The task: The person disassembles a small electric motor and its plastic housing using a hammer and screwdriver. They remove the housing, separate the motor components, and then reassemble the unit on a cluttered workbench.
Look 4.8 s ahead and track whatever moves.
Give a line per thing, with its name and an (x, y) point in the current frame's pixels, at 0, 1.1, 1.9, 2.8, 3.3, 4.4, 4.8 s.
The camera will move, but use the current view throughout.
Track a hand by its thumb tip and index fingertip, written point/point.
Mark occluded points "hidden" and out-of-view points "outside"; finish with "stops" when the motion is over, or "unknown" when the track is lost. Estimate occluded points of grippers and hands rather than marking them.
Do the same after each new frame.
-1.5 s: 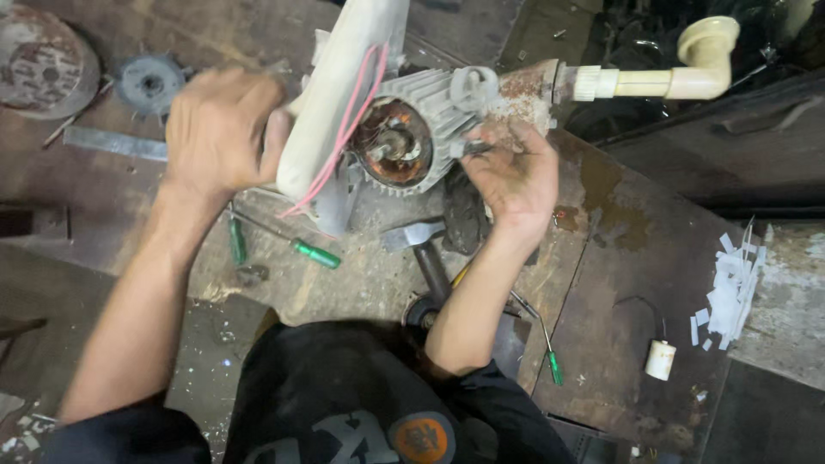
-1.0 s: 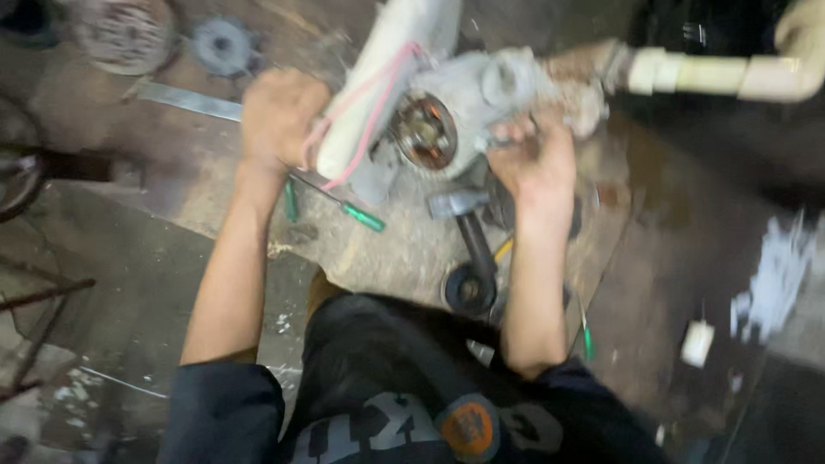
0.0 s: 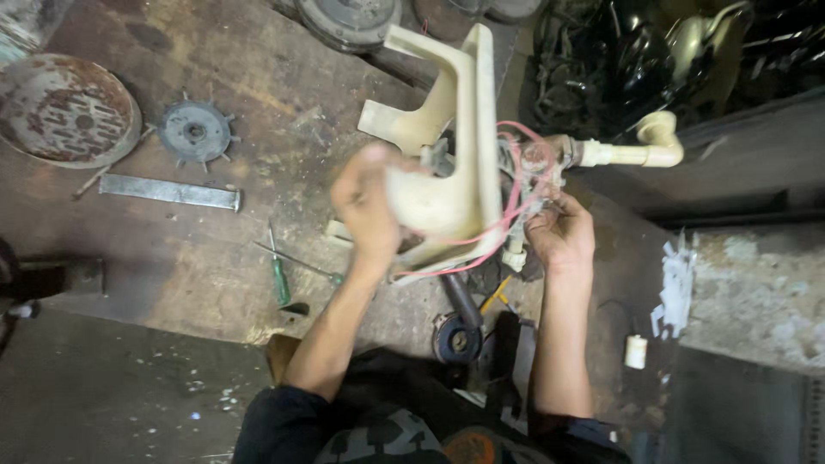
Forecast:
broken white plastic stool base: (438, 155) (494, 119) (455, 113) (469, 139) (449, 148) (489, 120) (487, 159)
finned grey motor body: (496, 187) (519, 173) (491, 156) (482, 161) (501, 163) (540, 193) (536, 193)
pump head with cream pipes and rotor: (548, 161) (593, 171) (563, 196) (544, 206) (543, 213) hidden hidden
left hand: (377, 156)/(402, 167) (366, 126)/(384, 156) (328, 41)/(341, 74) (494, 154)/(473, 114) (403, 109)/(374, 79) (389, 167)/(427, 184) (522, 62)/(521, 22)
right hand: (556, 190)/(550, 180) (589, 173)/(571, 164) (556, 184)/(553, 177) (548, 203)/(540, 181) (550, 145)/(561, 141) (551, 183)/(582, 140) (544, 177)/(571, 131)

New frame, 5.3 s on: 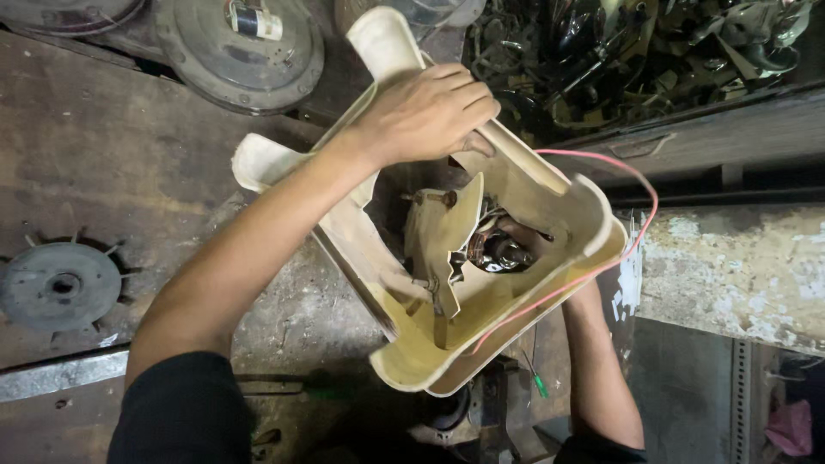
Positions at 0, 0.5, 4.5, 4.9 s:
broken white plastic stool base: (438, 219) (423, 223) (126, 177) (126, 177)
finned grey motor body: (499, 245) (491, 252) (470, 232) (474, 253)
pump head with cream pipes and rotor: hidden hidden (551, 265) (534, 265)
left hand: (485, 150)/(486, 111) (479, 141)/(484, 113) (352, 283)/(318, 225) (488, 172)/(470, 166)
right hand: (512, 221)/(524, 192) (524, 227)/(531, 209) (502, 189)/(497, 179) (520, 246)/(526, 212)

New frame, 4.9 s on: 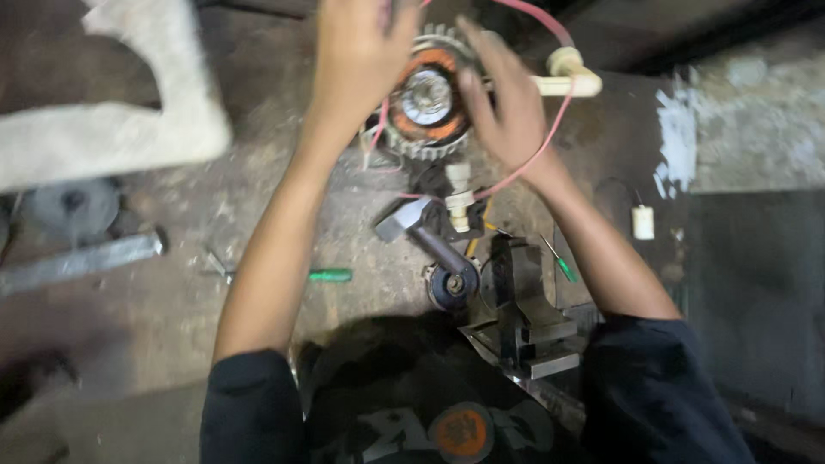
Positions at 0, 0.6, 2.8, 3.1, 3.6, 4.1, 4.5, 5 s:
finned grey motor body: (428, 97) (417, 111) (340, 213) (342, 218) (331, 270) (376, 287) (370, 237) (366, 231)
pump head with cream pipes and rotor: (496, 97) (488, 113) (278, 89) (225, 161) (226, 190) (246, 255) (268, 309) (246, 304)
left hand: outside outside (386, 230)/(363, 214) (432, 297)/(416, 267) (323, 213)/(292, 196) (296, 274)/(265, 296) (288, 326)/(265, 351) (265, 309)/(243, 332)
right hand: (469, 72)/(471, 31) (567, 63)/(532, 67) (228, 4)/outside (185, 134)/(209, 140) (203, 166)/(208, 141) (448, 139)/(422, 139) (406, 175)/(378, 194) (398, 167)/(371, 191)

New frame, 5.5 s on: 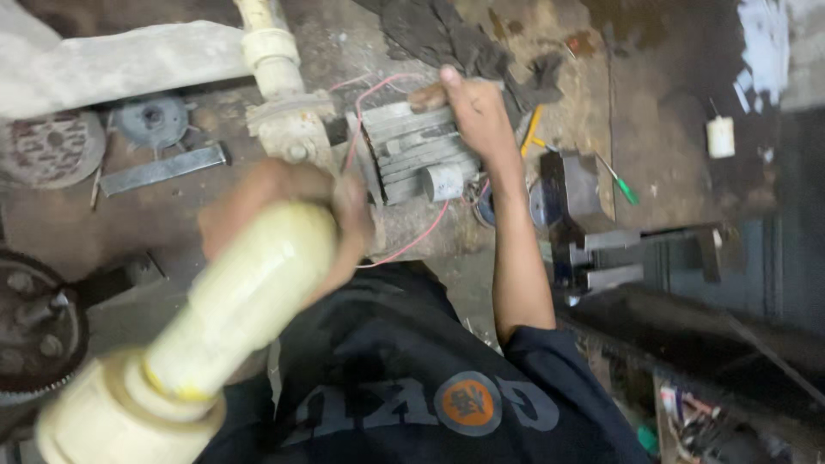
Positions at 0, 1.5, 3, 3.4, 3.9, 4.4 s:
finned grey motor body: (415, 148) (404, 145) (415, 224) (406, 186) (393, 133) (393, 133)
pump head with cream pipes and rotor: (297, 148) (251, 115) (206, 192) (234, 198) (308, 163) (215, 214)
short green-handled screwdriver: (296, 203) (296, 203) (296, 203) (296, 203) (282, 238) hidden
left hand: (353, 156)/(321, 187) (316, 121)/(285, 141) (368, 177)/(303, 151) (401, 201)/(363, 155) (504, 176)/(477, 108) (312, 248)/(257, 191)
right hand: (446, 73)/(424, 102) (372, 145)/(379, 131) (401, 207)/(399, 194) (337, 238)/(338, 216) (324, 227)/(321, 222) (350, 296)/(344, 278)

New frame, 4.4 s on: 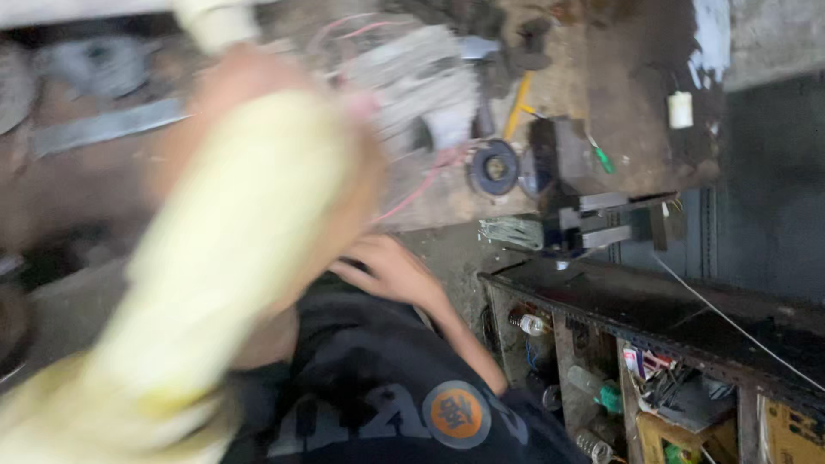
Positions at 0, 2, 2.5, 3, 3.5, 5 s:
pump head with cream pipes and rotor: (264, 116) (217, 63) (292, 74) (341, 106) (369, 109) (357, 166)
left hand: (372, 161)/(313, 90) outside (349, 113)/(295, 127) (497, 183)/(461, 177) (404, 158)/(374, 170) (238, 92)/(262, 82)
right hand: (347, 262)/(338, 245) (518, 27)/(521, 24) (486, 66)/(480, 48) outside (440, 172)/(447, 144) (392, 202)/(413, 175)

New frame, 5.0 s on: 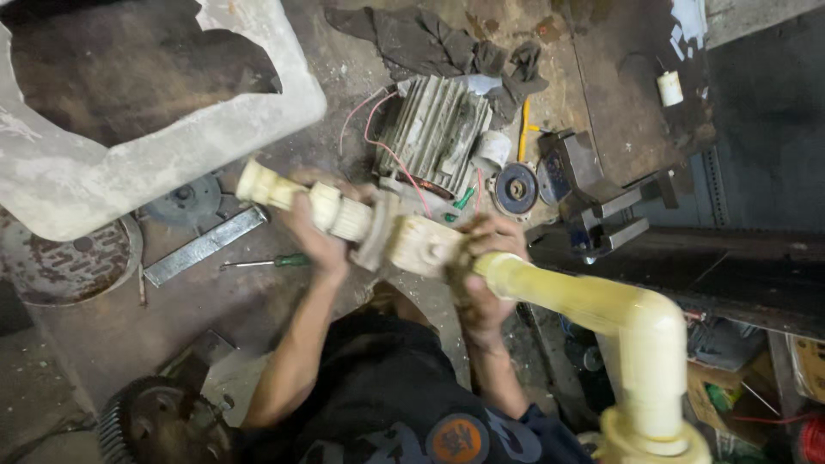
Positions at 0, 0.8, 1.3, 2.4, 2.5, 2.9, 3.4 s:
finned grey motor body: (436, 133) (436, 133) (436, 133) (420, 168) (420, 150) stops
pump head with cream pipes and rotor: (423, 245) (433, 289) (455, 305) (453, 314) (452, 314) (437, 315) (420, 334)
left hand: (303, 199)/(316, 181) (297, 245)/(326, 235) (318, 272)/(337, 251) (550, 147)/(521, 113) (528, 138)/(499, 110) (513, 142)/(483, 144) (506, 142)/(484, 150)
right hand: (471, 281)/(475, 247) (482, 330)/(485, 290) (489, 343)/(490, 306) (502, 337)/(494, 302) (497, 336)/(490, 303) (489, 341)/(480, 307) (468, 357)/(466, 326)

